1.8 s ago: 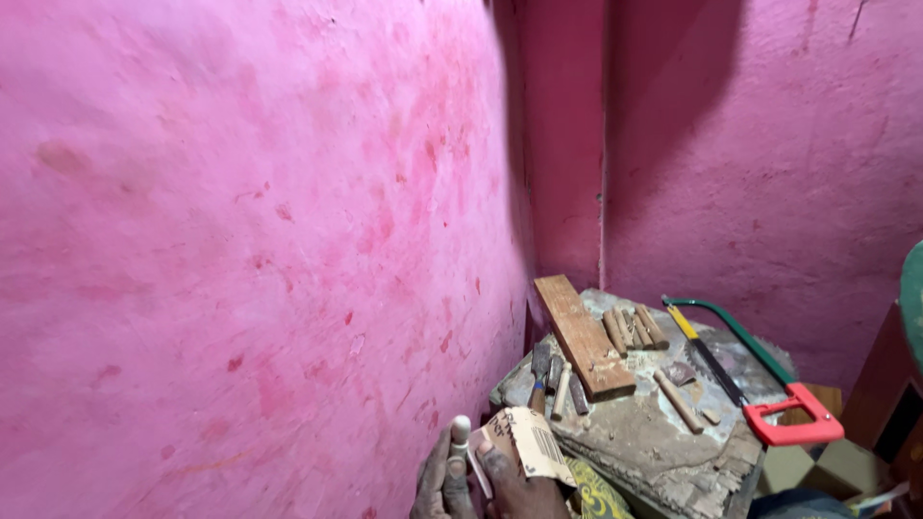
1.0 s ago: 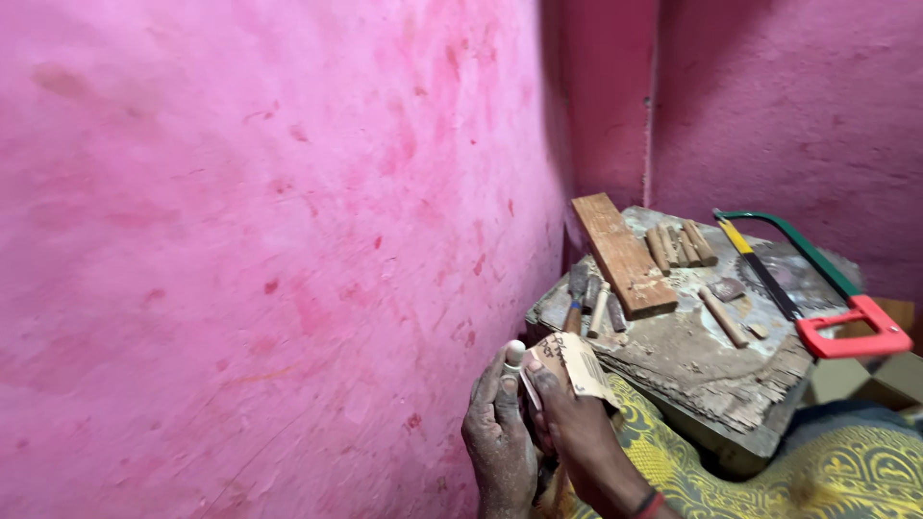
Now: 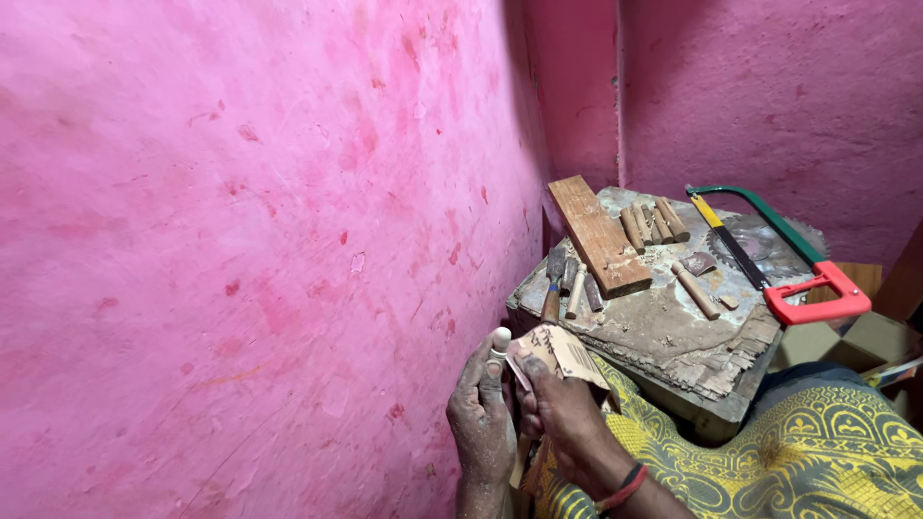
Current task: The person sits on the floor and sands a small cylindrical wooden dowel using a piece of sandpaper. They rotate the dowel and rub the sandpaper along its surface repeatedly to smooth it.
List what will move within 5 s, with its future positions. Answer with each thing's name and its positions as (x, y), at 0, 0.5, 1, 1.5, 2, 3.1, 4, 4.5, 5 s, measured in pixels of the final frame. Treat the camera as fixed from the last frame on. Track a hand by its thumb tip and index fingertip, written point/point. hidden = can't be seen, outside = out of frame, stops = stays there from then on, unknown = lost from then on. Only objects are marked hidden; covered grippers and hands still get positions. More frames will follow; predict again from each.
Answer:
small pale carved wooden dowel: (499, 347) (503, 351) (520, 357) (514, 350) (514, 344) (525, 342) (516, 342) (529, 350) (516, 342)
left hand: (494, 363)/(495, 335) (497, 364)/(507, 342) (512, 368)/(515, 345) (510, 362)/(512, 339) (512, 360)/(511, 338) (518, 362)/(520, 336) (513, 361)/(513, 335) (521, 359)/(526, 335) (508, 355)/(510, 332)
right hand: (533, 358)/(527, 389) (532, 357)/(527, 386) (538, 355)/(530, 379) (536, 356)/(533, 379) (545, 355)/(539, 376) (547, 354)/(540, 380) (545, 357)/(539, 379) (545, 357)/(539, 376) (538, 353)/(535, 371)

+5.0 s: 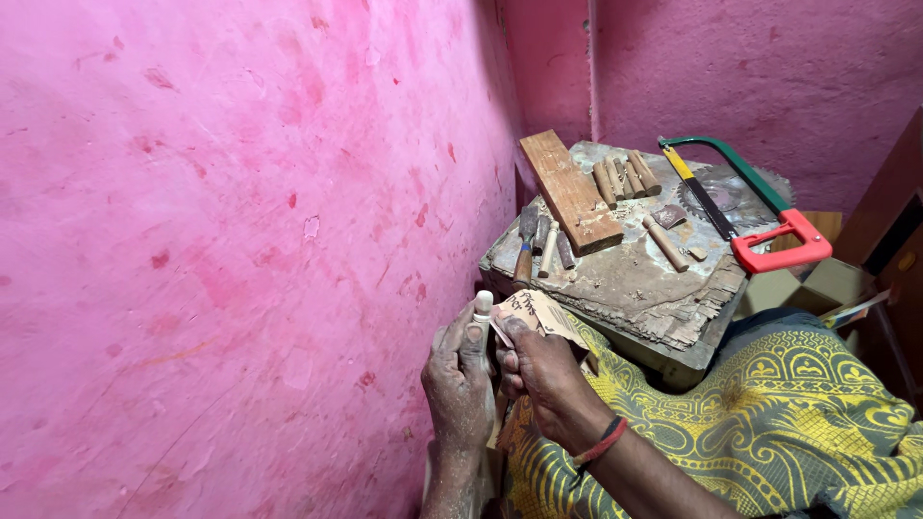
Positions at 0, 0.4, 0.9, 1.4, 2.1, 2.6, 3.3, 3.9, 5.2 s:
left hand: (473, 324)/(475, 299) (485, 333)/(487, 307) (472, 331)/(466, 306) (477, 335)/(480, 313) (468, 322)/(463, 298) (477, 329)/(476, 306) (472, 327)/(475, 311) (463, 329)/(462, 326) (487, 333)/(483, 330)

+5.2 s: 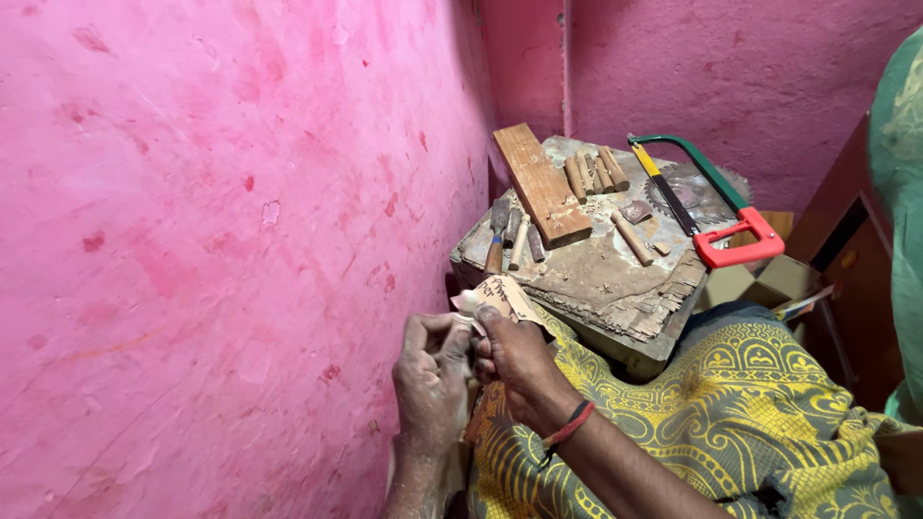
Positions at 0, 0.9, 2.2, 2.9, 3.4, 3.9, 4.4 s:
small pale carved wooden dowel: (466, 311) (470, 313) (463, 303) (447, 297) (453, 297) (476, 314) (453, 300)

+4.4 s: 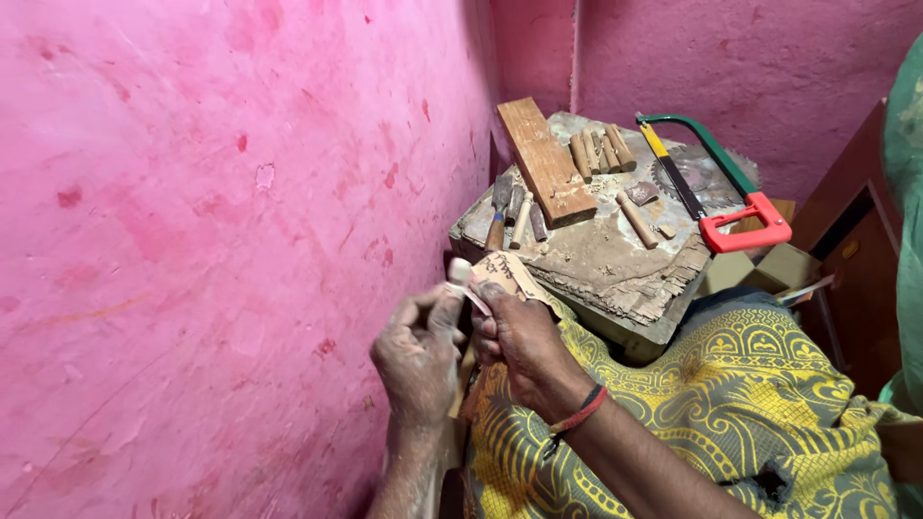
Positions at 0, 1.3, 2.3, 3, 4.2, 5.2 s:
small pale carved wooden dowel: (457, 278) (478, 286) (451, 268) (472, 283) stops
left hand: (452, 295)/(449, 289) (471, 297)/(465, 299) (452, 284)/(445, 292) (463, 292)/(463, 299) (467, 294)/(469, 303) (470, 289)/(470, 298)

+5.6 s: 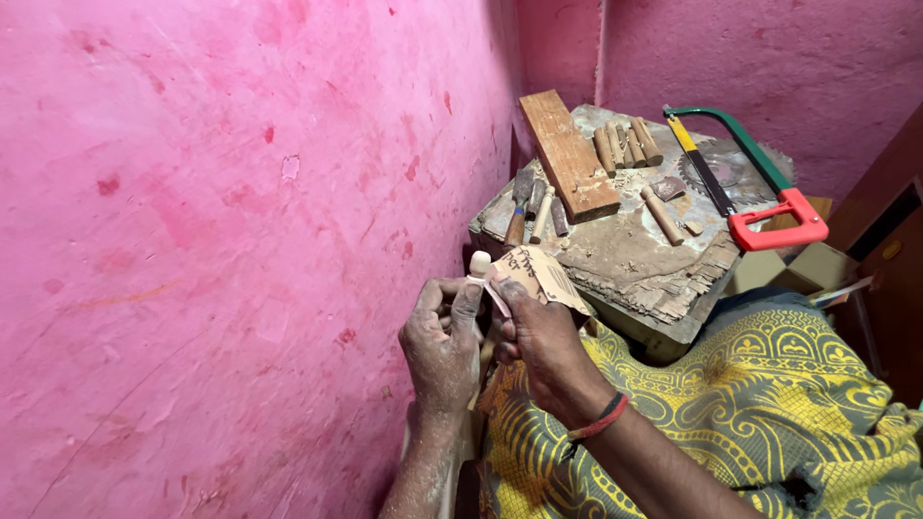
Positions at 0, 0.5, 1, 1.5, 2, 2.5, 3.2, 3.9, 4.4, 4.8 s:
small pale carved wooden dowel: (477, 271) (499, 284) (488, 280) (484, 275) (503, 286) (487, 278) (493, 283) (493, 278) (484, 276) (502, 284)
right hand: (507, 278)/(499, 306) (511, 287)/(486, 293) (512, 281)/(506, 311) (511, 283)/(504, 310) (517, 283)/(506, 308) (508, 281)/(496, 301) (511, 283)/(486, 291) (511, 281)/(491, 282) (507, 281)/(505, 310) (514, 282)/(500, 302)

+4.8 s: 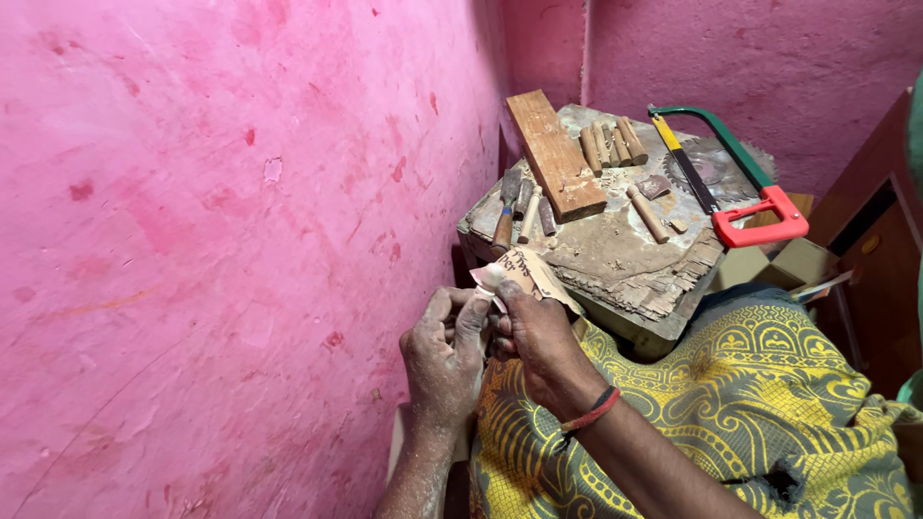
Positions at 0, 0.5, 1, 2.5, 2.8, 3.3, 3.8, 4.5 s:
small pale carved wooden dowel: (490, 283) (475, 276) (466, 272) (469, 269) (472, 271) (484, 277) stops
left hand: (477, 292)/(479, 301) (469, 293)/(473, 302) (460, 292)/(458, 290) (463, 288)/(465, 292) (472, 292)/(470, 294) (476, 290)/(479, 301) (475, 291)/(478, 301) (473, 289)/(472, 289)

